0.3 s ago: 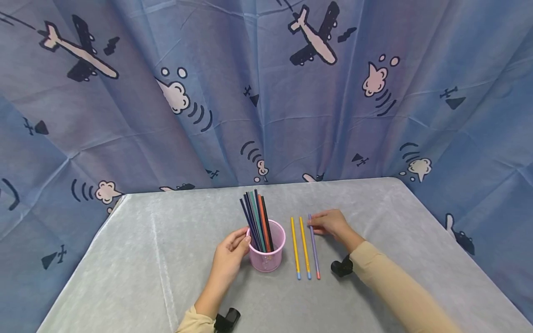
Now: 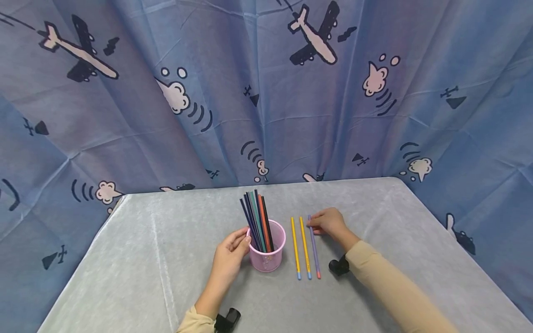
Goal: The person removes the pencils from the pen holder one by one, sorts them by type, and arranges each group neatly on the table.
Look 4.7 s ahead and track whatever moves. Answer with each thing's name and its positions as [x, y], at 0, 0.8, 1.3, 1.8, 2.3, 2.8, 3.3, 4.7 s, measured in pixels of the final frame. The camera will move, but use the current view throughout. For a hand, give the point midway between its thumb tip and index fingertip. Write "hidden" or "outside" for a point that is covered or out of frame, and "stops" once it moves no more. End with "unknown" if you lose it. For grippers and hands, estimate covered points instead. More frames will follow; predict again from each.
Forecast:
black pencil: [267, 224] [267, 224] [267, 224] [267, 224] [267, 224] [268, 225] [268, 225] [274, 213]
right hand: [317, 222] [310, 210] [293, 207] [285, 207] [278, 207] [274, 206] [273, 206] [285, 188]

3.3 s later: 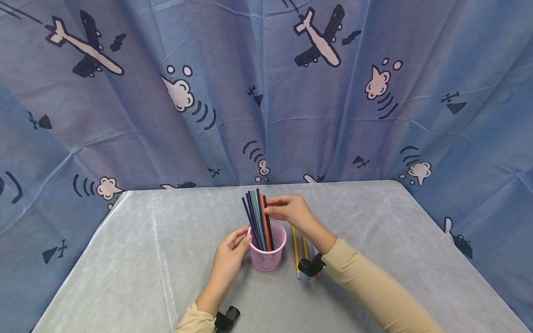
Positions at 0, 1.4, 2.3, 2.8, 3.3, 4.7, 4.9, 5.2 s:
black pencil: [269, 224] [276, 212] [296, 207] [307, 212] [314, 216] [324, 234] [324, 236] [323, 240]
right hand: [274, 205] [287, 187] [310, 181] [319, 186] [325, 190] [330, 206] [329, 210] [328, 214]

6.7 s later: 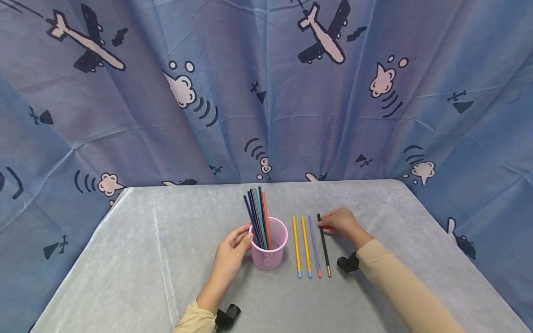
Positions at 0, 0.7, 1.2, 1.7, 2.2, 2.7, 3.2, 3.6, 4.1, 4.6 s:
orange pencil with yellow eraser: [267, 222] [267, 222] [267, 222] [267, 222] [267, 222] [268, 222] [275, 214] [284, 202] [293, 196] [308, 198]
right hand: [329, 223] [321, 210] [295, 205] [278, 203] [273, 204] [275, 203] [284, 191] [295, 180] [307, 172] [321, 174]

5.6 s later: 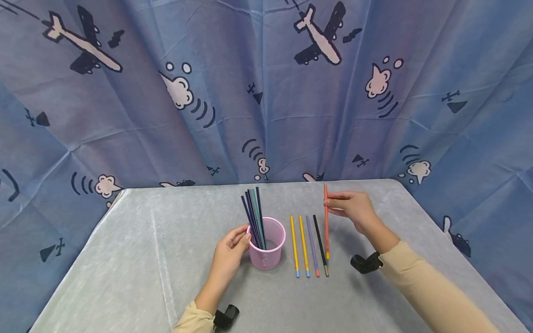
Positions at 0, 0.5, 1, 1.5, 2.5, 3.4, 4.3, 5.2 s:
orange pencil with yellow eraser: [326, 222] [331, 232] [332, 237] [330, 241] stops
right hand: [334, 197] [336, 207] [335, 213] [333, 218] [330, 223] [306, 216] [292, 224] [290, 226]

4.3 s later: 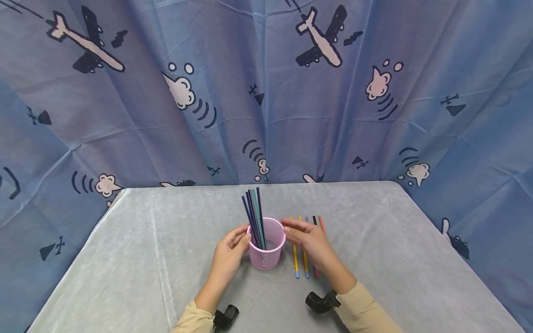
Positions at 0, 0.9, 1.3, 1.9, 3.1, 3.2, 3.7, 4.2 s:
navy striped pencil with white eraser: [250, 222] [250, 222] [250, 222] [255, 221] [255, 220] [256, 220] [253, 214] [244, 207]
left hand: [259, 230] [259, 229] [258, 228] [261, 208] [262, 201] [262, 199] [259, 191] [247, 182]

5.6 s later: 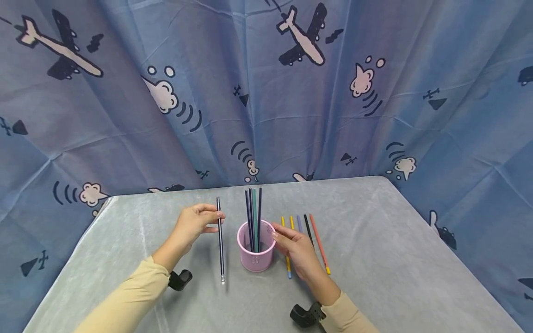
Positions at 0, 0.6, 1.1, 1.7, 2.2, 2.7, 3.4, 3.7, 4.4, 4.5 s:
navy striped pencil with white eraser: [221, 240] [222, 252] [226, 255] stops
left hand: [230, 211] [235, 223] [240, 228] [238, 229] [238, 230] [238, 232] [240, 213] [248, 208] [255, 204] [256, 205]

